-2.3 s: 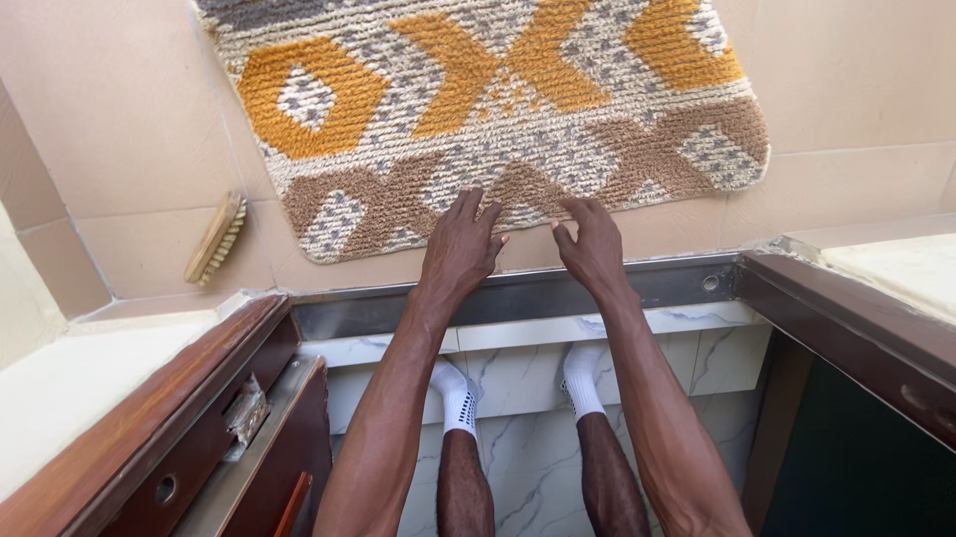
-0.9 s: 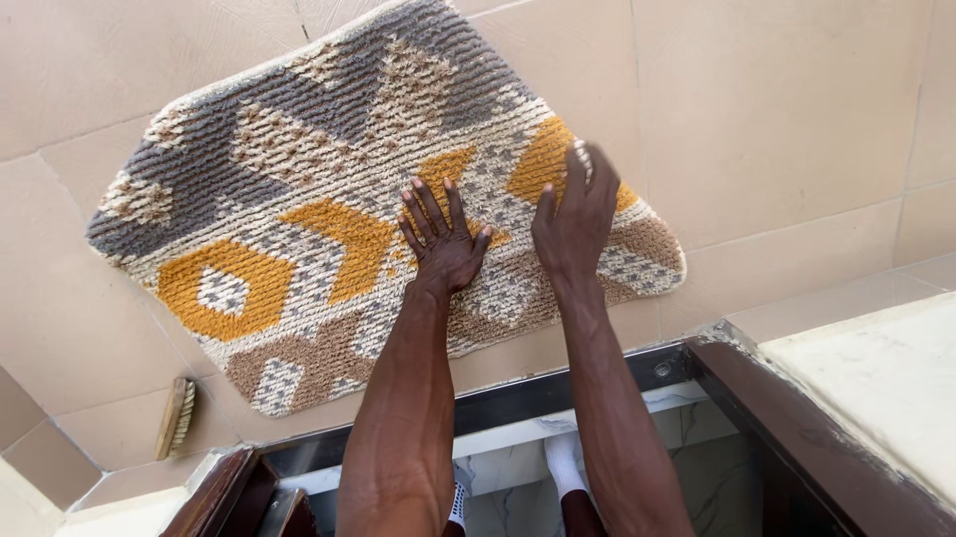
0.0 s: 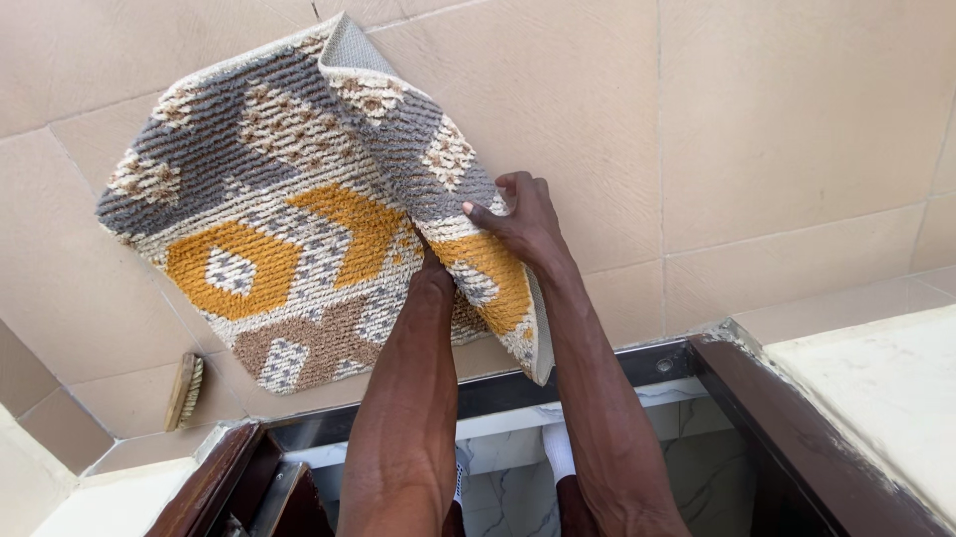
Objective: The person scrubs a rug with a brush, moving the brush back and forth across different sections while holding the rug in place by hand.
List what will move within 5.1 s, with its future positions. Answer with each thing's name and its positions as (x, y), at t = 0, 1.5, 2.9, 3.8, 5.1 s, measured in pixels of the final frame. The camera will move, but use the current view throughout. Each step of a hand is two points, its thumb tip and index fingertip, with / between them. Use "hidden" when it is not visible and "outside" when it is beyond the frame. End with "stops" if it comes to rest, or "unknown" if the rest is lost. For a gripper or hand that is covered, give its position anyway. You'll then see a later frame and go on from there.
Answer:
patterned orange, grey and brown rug: (341, 216) (405, 195) (398, 195) (343, 187) (332, 197)
left hand: (499, 230)/(455, 179) (496, 224)/(448, 178) (373, 267)/(287, 214) (224, 241)/(184, 229) (214, 235)/(160, 202)
right hand: (462, 210)/(502, 181) (457, 254)/(492, 221) (267, 184)/(245, 140) (243, 186)/(223, 136) (246, 187)/(226, 140)

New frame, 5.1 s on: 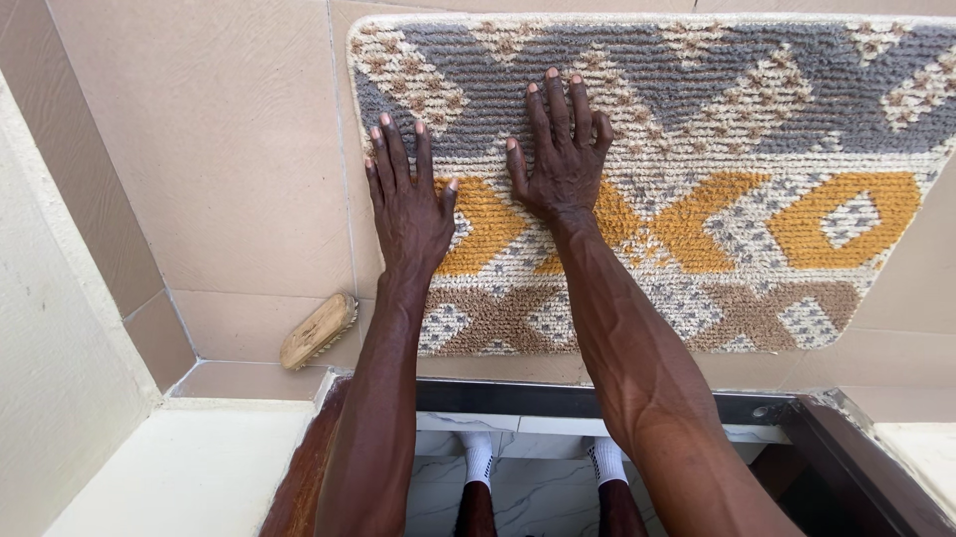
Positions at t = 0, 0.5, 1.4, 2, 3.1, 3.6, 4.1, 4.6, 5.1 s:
patterned orange, grey and brown rug: (642, 191) (635, 188) (640, 211) (635, 218) (619, 236) (636, 240) (641, 240) (652, 239) (634, 234)
wooden scrub brush: (318, 331) (318, 331) (318, 331) (338, 294) (555, 291) (537, 270) (556, 237) (576, 200) (544, 303)
left hand: (456, 179)/(418, 123) (499, 299)/(442, 253) (512, 307)/(451, 238) (513, 311)/(453, 239) (530, 319)/(447, 258) (537, 323)/(459, 257) stops
right hand: (513, 140)/(536, 87) (512, 135)/(533, 83) (409, 270)/(396, 227) (378, 306)/(372, 277) (540, 294)/(567, 258) (541, 273)/(549, 244) unknown

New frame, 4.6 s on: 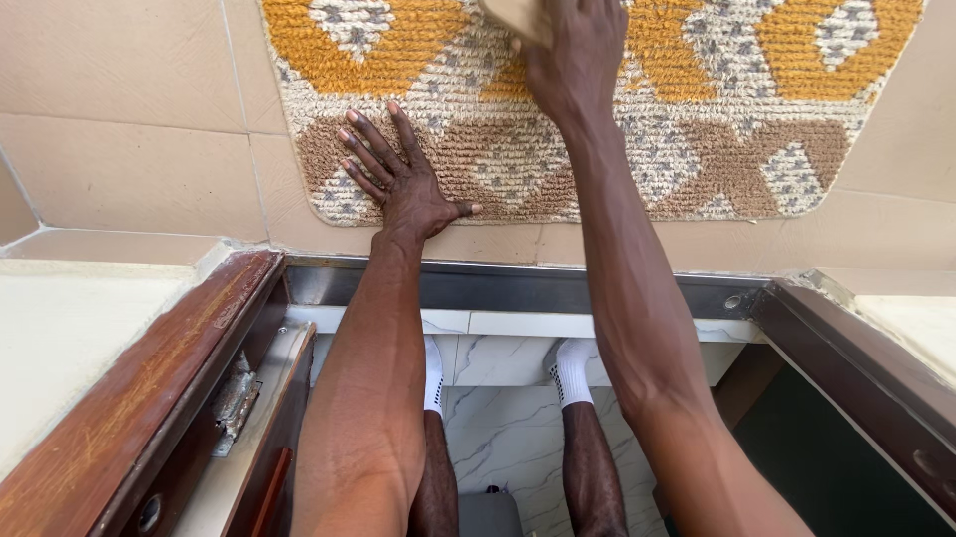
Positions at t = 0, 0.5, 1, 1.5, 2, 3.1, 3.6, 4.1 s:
patterned orange, grey and brown rug: (620, 82) (598, 75) (598, 88) (598, 93) (605, 99) (608, 93) (601, 76) (567, 74)
wooden scrub brush: (526, 18) (491, 173) (498, 180) (495, 142) (505, 113) (549, 118) (547, 119) outside
left hand: (481, 207)/(385, 108) (485, 211)/(389, 110) (484, 213)/(392, 107) (479, 216)/(394, 104) (478, 218)/(398, 104) (507, 201)/(437, 106) (526, 217)/(475, 91) (524, 217)/(476, 88)
right hand: (511, 51)/outside (493, 205)/(501, 140) (498, 203)/(510, 152) (499, 165)/(511, 112) (505, 145)/(517, 90) (538, 137)/(581, 104) (527, 138)/(579, 97) (566, 16)/outside

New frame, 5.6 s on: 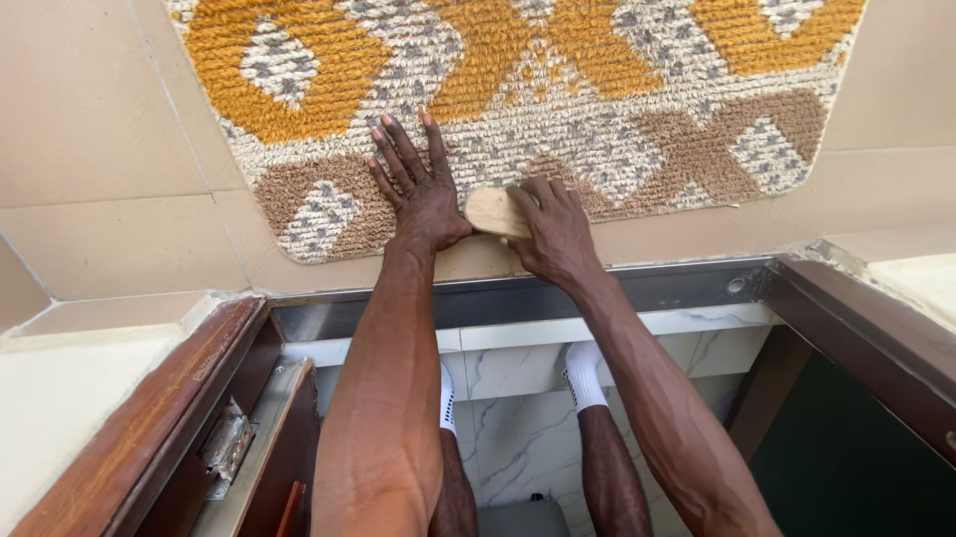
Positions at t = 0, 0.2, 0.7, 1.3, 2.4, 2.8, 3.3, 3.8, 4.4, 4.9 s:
patterned orange, grey and brown rug: (526, 82) (530, 80) (531, 98) (563, 76) (554, 44) (558, 37) (549, 38) (546, 46) (544, 56) (545, 54)
wooden scrub brush: (508, 215) (516, 133) (513, 175) (481, 72) (412, 85) (412, 64) (435, 39) (334, 97) (268, 143) (329, 98)
left hand: (498, 232)/(421, 120) (488, 232)/(422, 119) (471, 228)/(427, 115) (476, 234)/(427, 119) (442, 203)/(426, 174) (447, 85)/(357, 41) (457, 70)/(391, 11) (369, 112)/(289, 79) (316, 146)/(225, 136) (362, 113)/(287, 84)
right hand: (506, 233)/(515, 178) (509, 176)/(530, 117) (503, 215)/(524, 160) (453, 101)/(504, 74) (463, 46)/outside (470, 46)/outside (458, 49)/outside (467, 49)/outside (466, 53)/outside (472, 47)/outside

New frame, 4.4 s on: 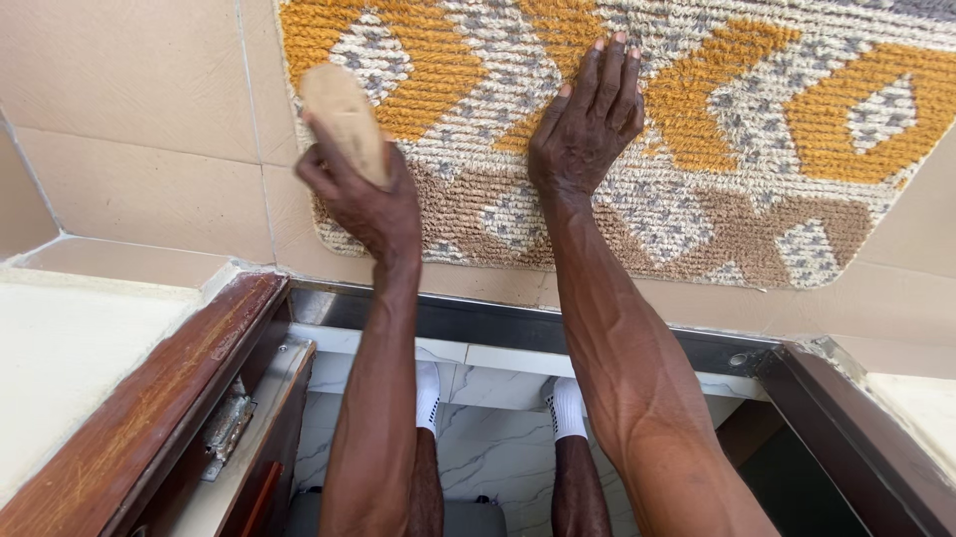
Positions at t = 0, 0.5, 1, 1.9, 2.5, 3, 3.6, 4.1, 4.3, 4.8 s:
patterned orange, grey and brown rug: (645, 116) (647, 115) (646, 110) (652, 100) (629, 96) (623, 88) (627, 79) stops
wooden scrub brush: (347, 128) (418, 96) (494, 87) (501, 92) (498, 83) (556, 15) outside outside (334, 18) (338, 37)
left hand: (393, 141)/(312, 116) (446, 119)/(387, 79) (483, 111)/(447, 68) (437, 196)/(343, 63) (428, 200)/(343, 63) (429, 194)/(342, 60) (426, 189)/(350, 65) (427, 193)/(351, 61) (426, 198)/(355, 66) (426, 196)/(359, 67)
right hand: (568, 90)/(600, 43) (576, 87)/(601, 41) (573, 84)/(601, 37) (580, 81)/(608, 34) (464, 103)/(534, 65) (507, 36)/(569, 6) (421, 40)/outside (416, 26)/outside (361, 72)/outside (365, 87)/outside

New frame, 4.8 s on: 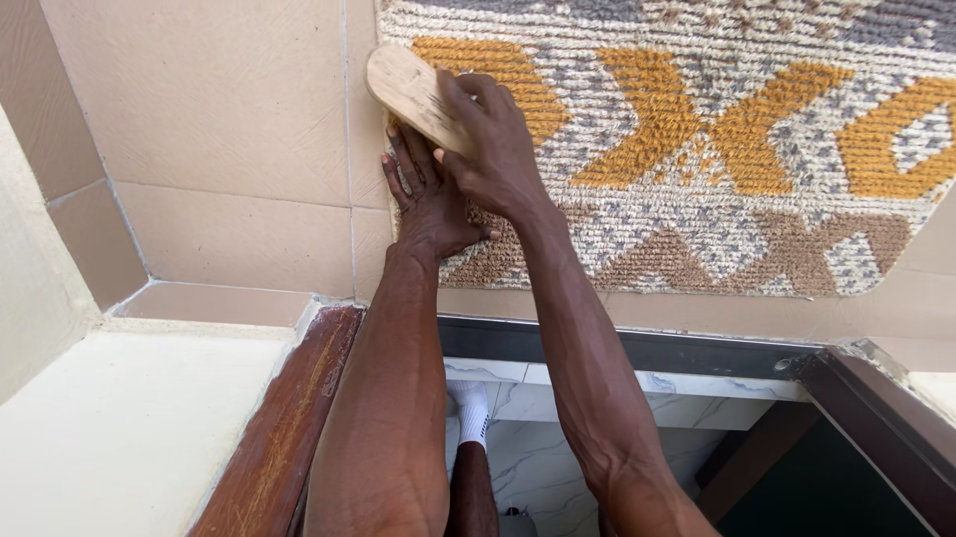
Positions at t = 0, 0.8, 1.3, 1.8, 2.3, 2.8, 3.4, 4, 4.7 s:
patterned orange, grey and brown rug: (696, 127) (696, 125) (700, 156) (686, 157) (777, 185) (790, 173) (780, 165) (766, 160) (775, 159)
wooden scrub brush: (424, 101) (536, 127) (530, 140) (519, 146) (655, 152) (653, 149) (721, 99) (680, 84) (580, 85)
left hand: (502, 237)/(443, 127) (502, 236)/(429, 120) (492, 210)/(409, 134) (423, 180)/(398, 194) (534, 240)/(494, 221) (561, 247)/(490, 139) stops
right hand: (451, 144)/(467, 69) (525, 165)/(579, 117) (521, 181)/(572, 142) (541, 192)/(568, 152) (623, 193)/(690, 178) (627, 193)/(687, 171) (679, 112)/(749, 100) (639, 90)/(713, 68) (570, 126)/(628, 88)

